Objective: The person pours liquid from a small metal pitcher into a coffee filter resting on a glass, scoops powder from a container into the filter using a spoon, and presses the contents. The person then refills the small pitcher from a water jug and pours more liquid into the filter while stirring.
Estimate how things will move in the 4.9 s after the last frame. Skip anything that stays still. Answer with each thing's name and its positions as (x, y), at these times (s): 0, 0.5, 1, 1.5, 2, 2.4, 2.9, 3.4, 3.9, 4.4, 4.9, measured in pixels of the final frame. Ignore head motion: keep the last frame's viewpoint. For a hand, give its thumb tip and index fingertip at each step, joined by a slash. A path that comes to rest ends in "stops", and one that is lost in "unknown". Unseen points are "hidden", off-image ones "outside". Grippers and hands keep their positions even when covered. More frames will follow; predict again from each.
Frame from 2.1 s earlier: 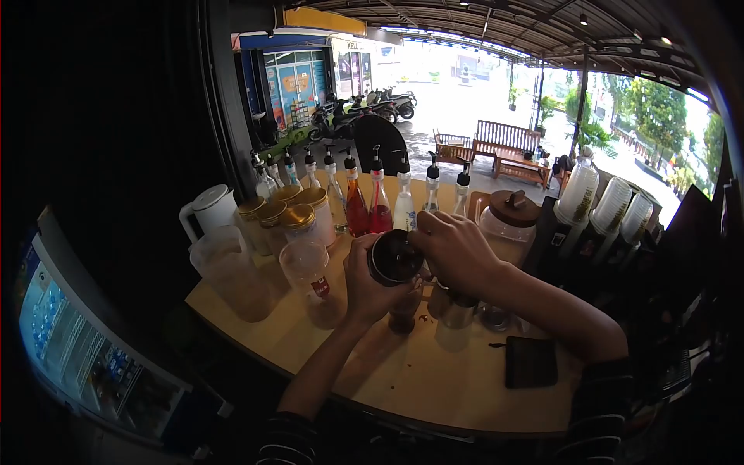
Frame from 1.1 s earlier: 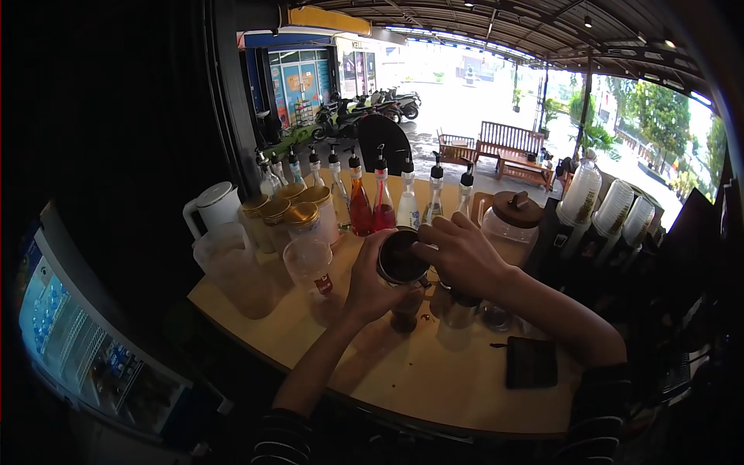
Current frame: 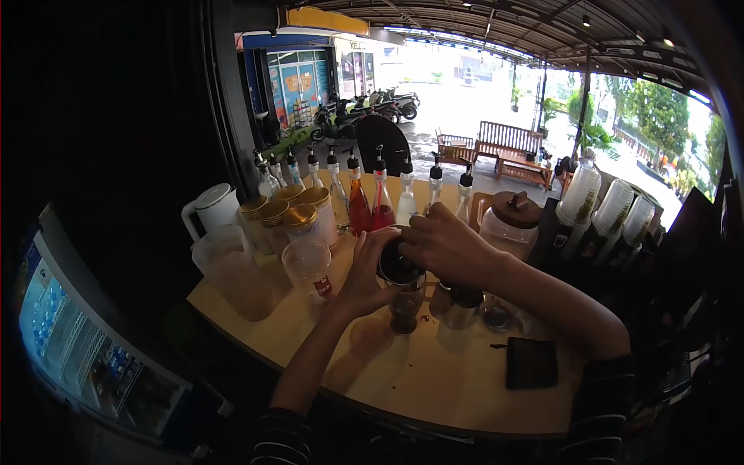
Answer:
metal coffee filter cup: (400, 263) (400, 263) (396, 262) (393, 257) (389, 254) (393, 256) (397, 256) (400, 255) (401, 258) (392, 253) (389, 252)
left hand: (407, 286)/(397, 231) (411, 287)/(401, 233) (406, 290)/(398, 231) (418, 286)/(389, 230) (416, 273)/(378, 233) (416, 274)/(377, 236) (408, 278)/(385, 230) (409, 279)/(397, 228) (406, 280)/(398, 225) (411, 278)/(385, 225) (411, 276)/(378, 225)
right hand: (420, 258)/(420, 256) (426, 262)/(417, 256) (420, 260)/(415, 258) (421, 263)/(410, 254) (411, 266)/(405, 248) (417, 270)/(415, 239) (427, 256)/(420, 237) (424, 259)/(417, 251) (421, 247)/(419, 244) (419, 254)/(411, 246) (413, 263)/(407, 253)

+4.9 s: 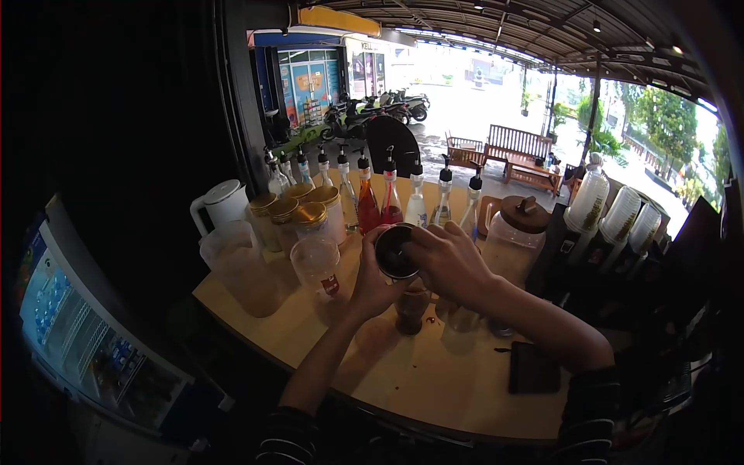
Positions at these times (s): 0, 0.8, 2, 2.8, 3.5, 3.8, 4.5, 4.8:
metal coffee filter cup: (398, 252) (398, 251) (403, 251) (408, 257) (405, 255) (413, 265) stops
metal spoon: (402, 249) (404, 253) (415, 251) (421, 247) (426, 244) (431, 250) (428, 237) (411, 241)
left hand: (419, 277)/(388, 225) (417, 272)/(387, 229) (412, 275)/(400, 228) (409, 280)/(407, 226) (416, 279)/(399, 232) (426, 286)/(407, 242) (422, 248)/(419, 243) (414, 246)/(410, 242)
right hand: (422, 264)/(416, 254) (426, 271)/(421, 254) (433, 270)/(426, 261) (431, 251)/(429, 249) (441, 245)/(435, 241) (443, 249)/(440, 246) (445, 241)/(440, 231) (492, 302)/(495, 300)

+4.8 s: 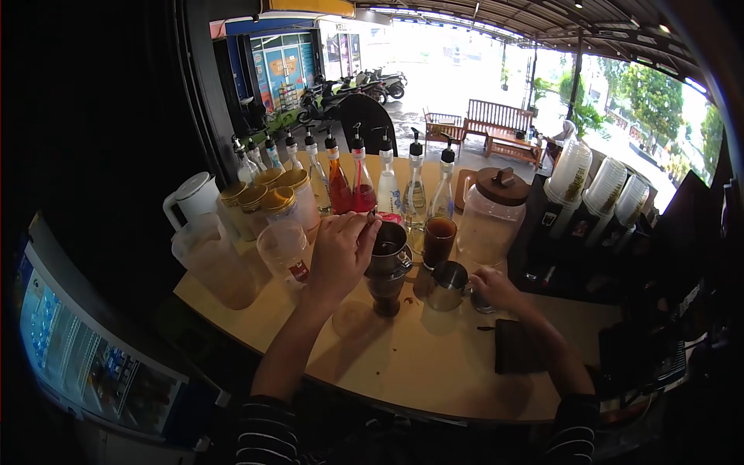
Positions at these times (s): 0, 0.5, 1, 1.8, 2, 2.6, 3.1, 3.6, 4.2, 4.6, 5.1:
metal spoon: (373, 221) (358, 221) (351, 219) (352, 219) (353, 220) (342, 216) (341, 216) (342, 216) (354, 219) stops
small metal pitcher: (448, 286) (462, 267) (414, 196) (377, 180) (383, 182) (392, 184) (378, 180) (391, 183) (411, 187) (404, 194) (454, 266)
left hand: (377, 226)/(373, 222) (355, 217)/(356, 215) (342, 218)/(345, 216) (343, 216)/(348, 215) (345, 219)/(349, 214) (332, 213)/(336, 213) (330, 212)/(334, 210) (332, 214)/(335, 211) (345, 218)/(347, 213) (354, 221)/(356, 215) (348, 221)/(353, 215)
right hand: (471, 279)/(474, 277) (483, 254)/(483, 264) (439, 181)/(453, 183) (395, 172)/(415, 164) (400, 174)/(420, 166) (405, 176)/(426, 168) (393, 170)/(410, 160) (400, 172)/(418, 162) (422, 171)/(441, 166) (413, 177)/(433, 172) (470, 244)/(478, 248)

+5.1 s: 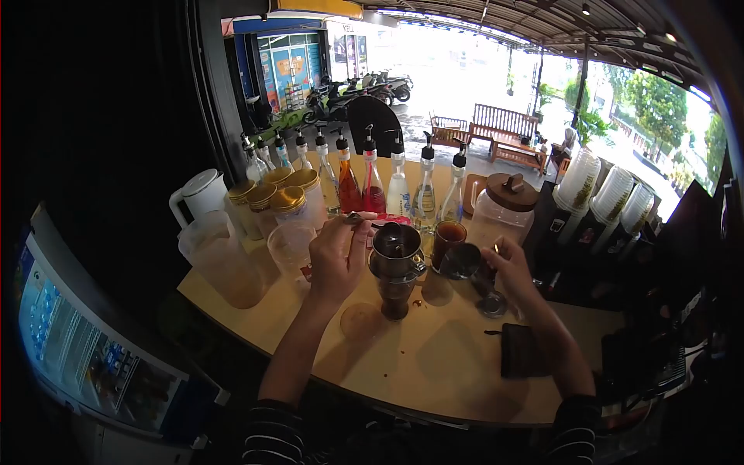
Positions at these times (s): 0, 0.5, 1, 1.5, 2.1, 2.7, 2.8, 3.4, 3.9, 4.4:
metal coffee filter cup: (396, 251) (396, 251) (396, 251) (393, 247) (390, 241) (390, 239) (392, 238) (391, 240) (391, 234) (390, 232)
metal spoon: (373, 226) (375, 226) (407, 236) (407, 245) (407, 238) (410, 232) (408, 228) (395, 228) (438, 226) (497, 263)
small metal pitcher: (466, 270) (446, 297) stops
left hand: (365, 223)/(371, 217) (369, 225)/(375, 220) (412, 254)/(412, 242) (412, 271)/(388, 227) (404, 267)/(383, 213) (395, 270)/(389, 213) (402, 269)/(391, 212) (397, 268)/(389, 212) (400, 264)/(383, 207) (405, 255)/(384, 207)
right hand: (481, 248)/(489, 253) (468, 282)/(473, 288) (419, 253)/(412, 230) (418, 255)/(413, 245) (415, 246)/(415, 238) (423, 229)/(416, 227) (417, 225)/(409, 222) (406, 224)/(398, 221) (459, 209)/(445, 209) (516, 252)/(513, 254)

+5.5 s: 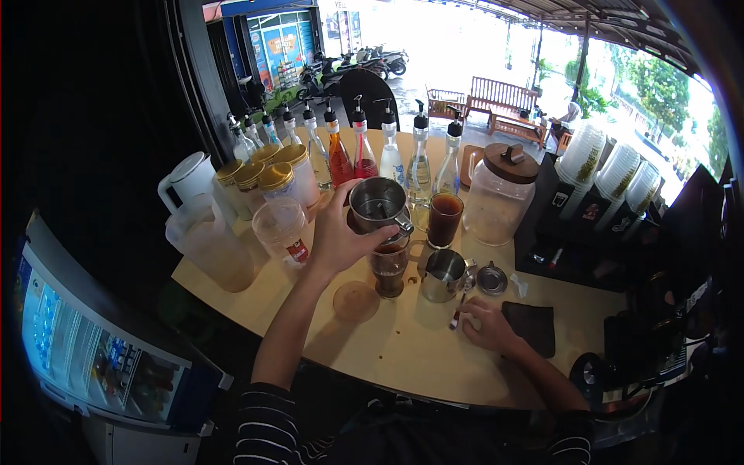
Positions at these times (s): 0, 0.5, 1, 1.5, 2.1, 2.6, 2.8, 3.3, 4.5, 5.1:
metal coffee filter cup: (378, 207) (382, 212) (386, 211) (389, 212) (389, 214) (390, 214) (389, 214) (392, 213) (382, 207) (379, 207)
small metal pitcher: (444, 276) (440, 276) (450, 229) (422, 177) (402, 167) (412, 158) (414, 158) (406, 156) (422, 168) (412, 162)
right hand: (466, 325)/(458, 310) (464, 268)/(465, 267) (479, 216)/(484, 222) (442, 169)/(458, 161) (416, 157)/(434, 148) (424, 145)/(439, 135) (426, 144)/(442, 134) (417, 146)/(433, 133) (423, 156)/(448, 149) (421, 144)/(438, 137)

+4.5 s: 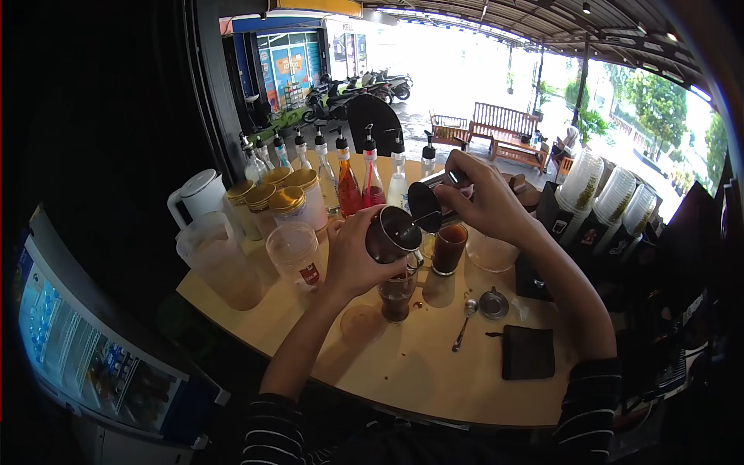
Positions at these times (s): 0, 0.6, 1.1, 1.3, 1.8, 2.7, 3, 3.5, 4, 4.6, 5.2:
metal coffee filter cup: (393, 235) (390, 235) (386, 230) (385, 223) (385, 224) (394, 243) stops
small metal pitcher: (436, 202) (426, 195) (470, 227) (472, 261) (454, 295) (446, 298) (445, 297) (446, 296) (444, 303) stops
clear plastic container with red label: (295, 258) (295, 258) (295, 258) (295, 258) (295, 258) (295, 258) (295, 258) (295, 258) (295, 258) (309, 268) (323, 275)
left hand: (405, 262)/(384, 208) (402, 260)/(381, 212) (400, 253)/(379, 207) (397, 249)/(376, 202) (395, 249)/(371, 203) unknown
right hand: (435, 190)/(458, 183) (433, 178)/(449, 171) (490, 204)/(500, 208) (492, 241)/(501, 246) (472, 279)/(478, 284) (471, 290)/(474, 298) (470, 292)/(474, 300) (470, 296)/(472, 301) (469, 299)/(477, 289) (306, 276)/(304, 274) (326, 292)/(323, 287)

